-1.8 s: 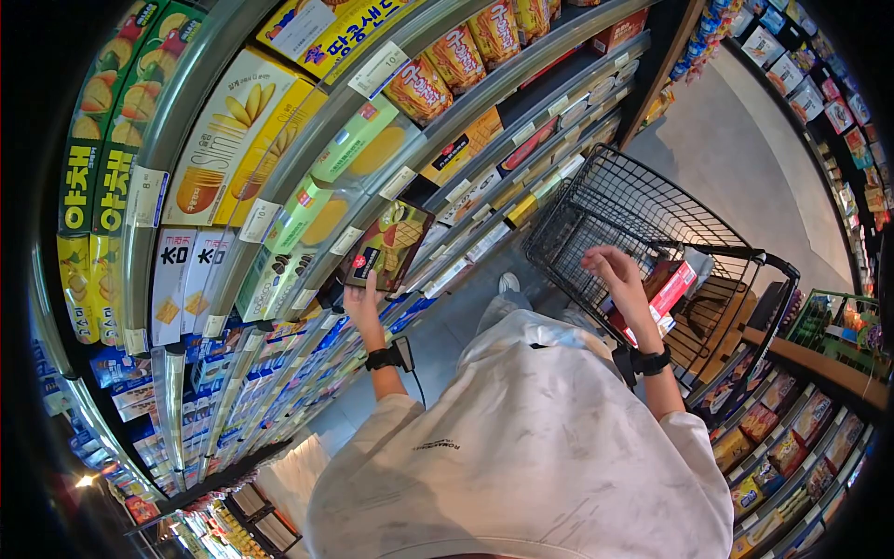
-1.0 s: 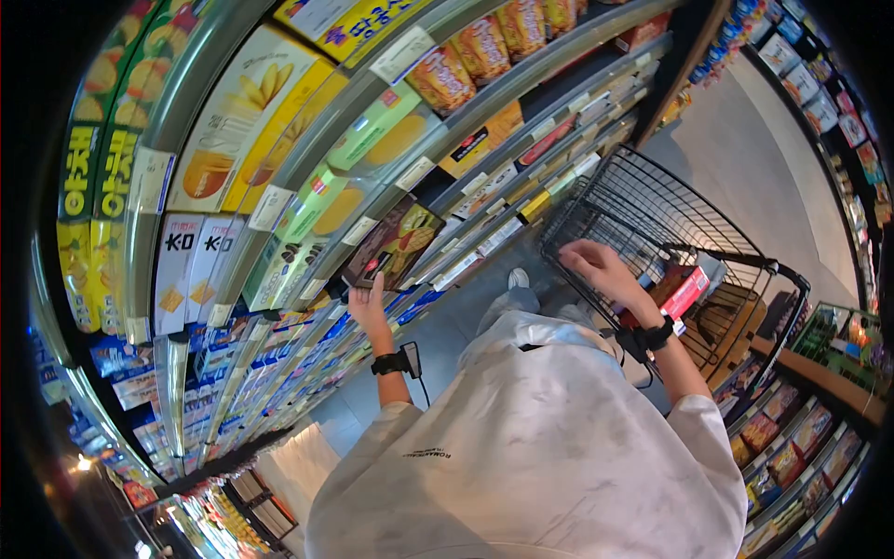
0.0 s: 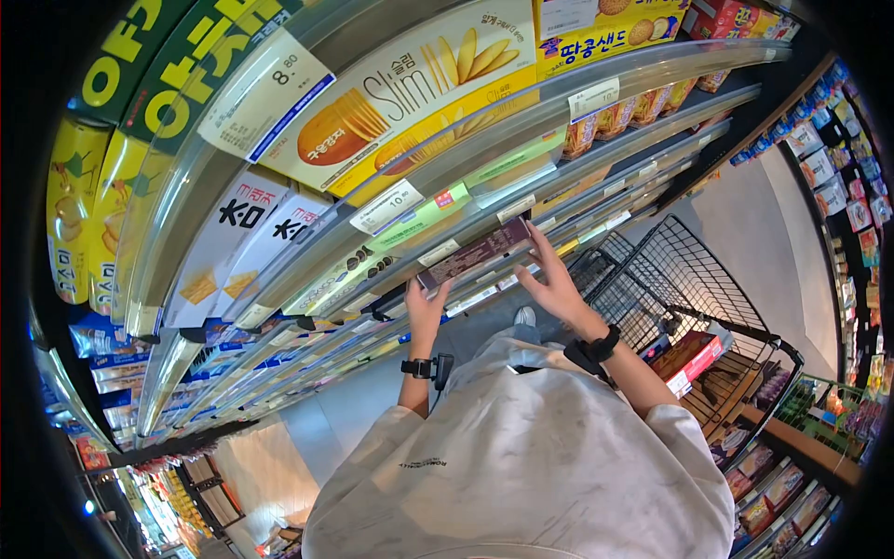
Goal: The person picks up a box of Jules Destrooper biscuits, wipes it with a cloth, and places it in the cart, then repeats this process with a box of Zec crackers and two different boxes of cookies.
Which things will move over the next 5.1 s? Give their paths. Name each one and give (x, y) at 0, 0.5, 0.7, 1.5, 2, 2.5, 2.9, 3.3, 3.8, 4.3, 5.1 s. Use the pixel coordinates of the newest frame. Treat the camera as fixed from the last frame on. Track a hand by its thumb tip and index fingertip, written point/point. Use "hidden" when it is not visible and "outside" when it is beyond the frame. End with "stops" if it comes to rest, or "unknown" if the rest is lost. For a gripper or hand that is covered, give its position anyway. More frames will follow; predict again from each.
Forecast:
brown and green cookie box: (475, 254) (477, 244) (472, 244) (486, 234) stops
red ZEC cracker box: (684, 361) (684, 361) (684, 361) (684, 361) (686, 358) (703, 349) (599, 357) (594, 345) (644, 292) (668, 286) (695, 272)
left hand: (447, 281)/(433, 267) (447, 256)/(435, 244) (445, 255)/(435, 244) (470, 271)/(440, 261) (521, 324)/(509, 306) (533, 343)/(530, 330) (560, 391)/(562, 355) (561, 373)/(557, 323) (627, 317)/(611, 276) (661, 300)/(645, 268) (683, 284)/(674, 249)
right hand: (519, 270)/(530, 224) (542, 268)/(543, 245) (575, 284)/(571, 271) (668, 345)/(664, 338) (667, 365)/(677, 358) (704, 366)/(718, 351) (617, 398)/(633, 358) (644, 378)/(674, 347) (697, 367)/(701, 355) (679, 386)/(678, 373) (685, 389)/(681, 396)

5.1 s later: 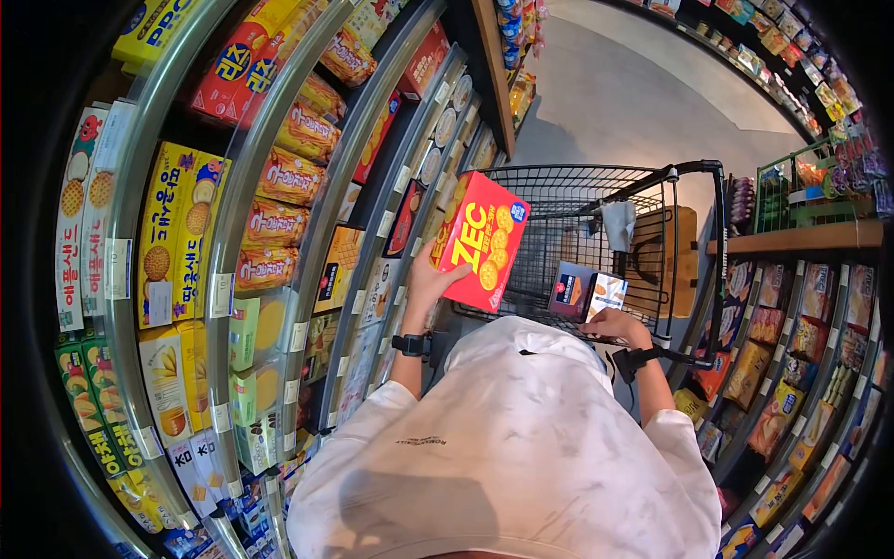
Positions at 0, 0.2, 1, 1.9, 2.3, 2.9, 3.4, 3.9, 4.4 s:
red ZEC cracker box: (481, 240) (490, 235) (548, 286) (485, 244) (450, 223) (449, 185) (550, 226) (599, 174) (573, 189)
left hand: (468, 268)/(444, 241) (478, 266)/(448, 233) (500, 304)/(524, 271) (449, 289)/(441, 264) (421, 265)/(412, 236) (410, 236)/(402, 204) (487, 196)/(480, 154) (535, 207)/(528, 161) (503, 175)/(497, 140)
right hand: (581, 331)/(592, 332) (583, 328)/(592, 327) (622, 245)/(590, 253) (573, 269)/(571, 214) (534, 252)/(547, 207) (582, 226)/(563, 223) (596, 256)/(574, 241) (598, 243)/(605, 211) (641, 238)/(638, 216)

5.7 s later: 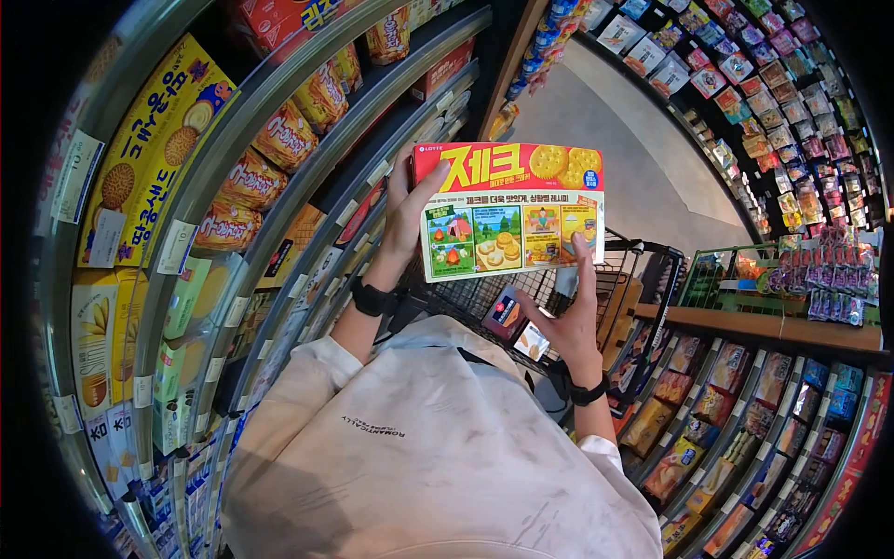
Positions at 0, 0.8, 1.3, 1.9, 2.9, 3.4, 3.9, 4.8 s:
red ZEC cracker box: (510, 210) (531, 225) (533, 242) (502, 226) (392, 155) (390, 144) (385, 142) (389, 134)
left hand: (443, 166)/(439, 152) (461, 180)/(462, 171) (495, 206)/(494, 200) (453, 261)/(445, 226) (351, 187)/(351, 179) (351, 177)/(344, 167) (336, 174)/(339, 165) (348, 163)/(345, 156)
right hand: (525, 295)/(587, 241) (526, 296)/(538, 257) (548, 277)/(568, 247) (552, 231)/(542, 224) (559, 269)/(540, 267) (538, 261)/(522, 261) (440, 187)/(433, 186) (395, 155)/(406, 140)

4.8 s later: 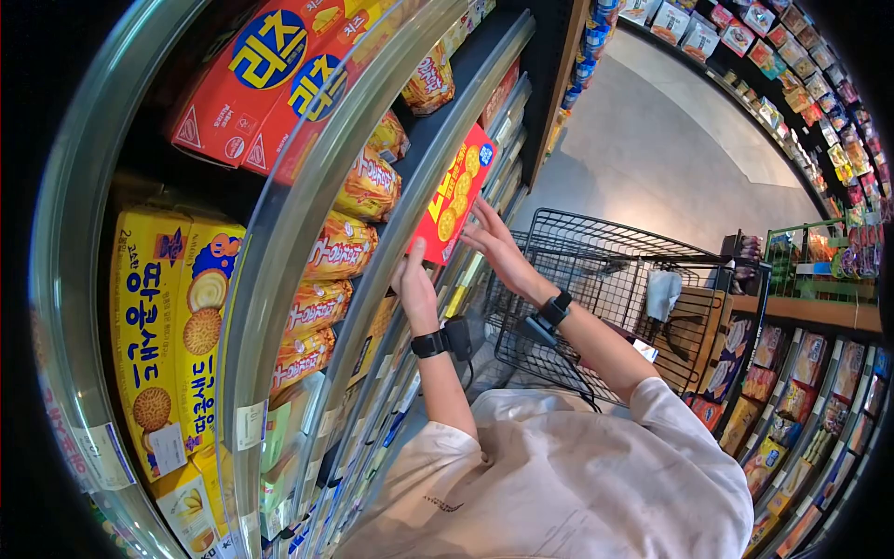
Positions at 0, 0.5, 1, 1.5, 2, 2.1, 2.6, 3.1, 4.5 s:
red ZEC cracker box: (455, 194) (446, 193) (446, 187) (448, 174) stops
white and blue Jules Destrooper biscuit box: (644, 351) (644, 351) (644, 351) (644, 351) (644, 351) (644, 351) (630, 368) (645, 362) (617, 304)
maroon chocolate cookie box: (600, 350) (600, 350) (600, 350) (600, 350) (600, 350) (600, 350) (600, 350) (600, 350) (637, 353)
left hand: (416, 242)/(409, 230) (426, 240)/(403, 229) (429, 235)/(400, 231) (430, 246)/(405, 237) (446, 247)/(404, 231) (450, 256)/(408, 243) (542, 319)/(536, 296) (594, 321)/(593, 312) (619, 301)/(600, 280)
right hand: (472, 226)/(476, 197) (456, 230)/(459, 205) (502, 250)/(492, 242) (594, 270)/(583, 262) (705, 338)/(700, 332) (690, 340)/(685, 334) (631, 362)/(638, 338) (651, 359)/(659, 337) (685, 375)/(679, 369)

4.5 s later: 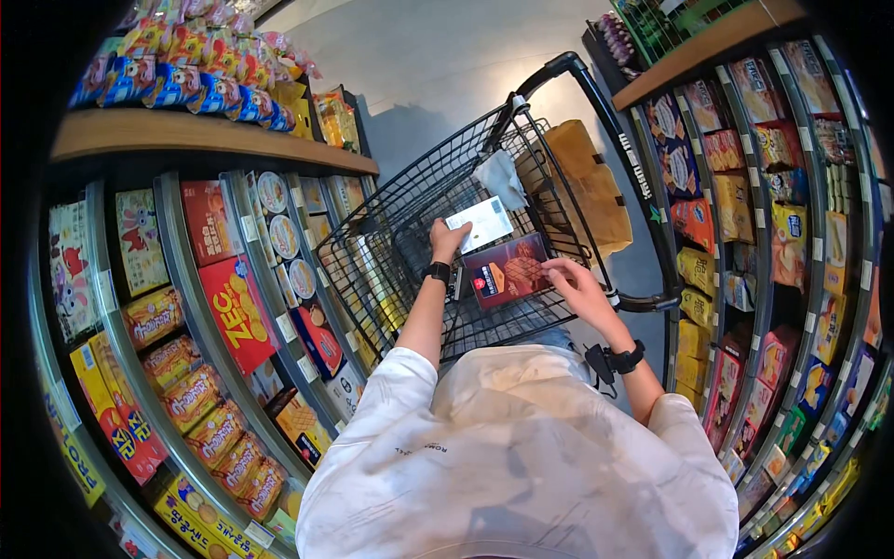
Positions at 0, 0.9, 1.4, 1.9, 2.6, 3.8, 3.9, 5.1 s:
white and blue Jules Destrooper biscuit box: (479, 224) (420, 292) (345, 356) (282, 397) (268, 385) (274, 380) stops
maroon chocolate cookie box: (508, 271) (478, 299) (478, 299) (478, 299) (478, 299) (478, 299) (478, 299) (502, 276)
left hand: (469, 225)/(443, 220) (404, 348)/(410, 328) (335, 389)/(299, 378) (290, 413)/(266, 408) (283, 406)/(262, 406) (306, 462)/(313, 430) (304, 463)/(311, 434) (316, 427)/(317, 419)
right hand: (552, 273)/(545, 268) (444, 279)/(443, 283) (369, 357)/(365, 331) (409, 346)/(404, 339) (418, 345)/(414, 340) (411, 337)/(408, 337) (414, 335)/(411, 335) (497, 263)/(498, 248)

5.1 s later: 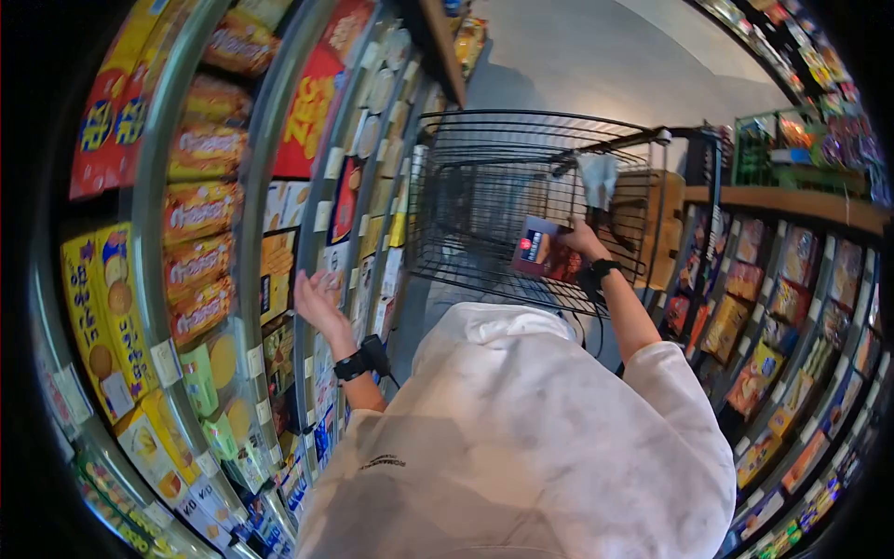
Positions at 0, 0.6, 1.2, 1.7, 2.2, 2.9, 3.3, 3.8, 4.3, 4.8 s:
maroon chocolate cookie box: (549, 252) (534, 260) (436, 303) (355, 421) (324, 463) (312, 496) (337, 503) (308, 480) (301, 461) (297, 450)
left hand: (303, 277)/(305, 270) (361, 261)/(367, 257) (432, 298)/(427, 273) (356, 425)/(350, 413) (333, 468)/(326, 459) (341, 496)/(304, 494) (339, 487)/(309, 480) (325, 486)/(319, 483) (317, 467)/(315, 464) (309, 458)/(305, 451)
right hand: (557, 237)/(562, 227) (547, 261)/(557, 241) (475, 291)/(478, 275) (409, 376)/(396, 359) (369, 416)/(367, 404) (344, 466)/(333, 441) (350, 473)/(337, 457) (335, 453)/(338, 447) (348, 456)/(352, 452) (356, 453)/(360, 446)

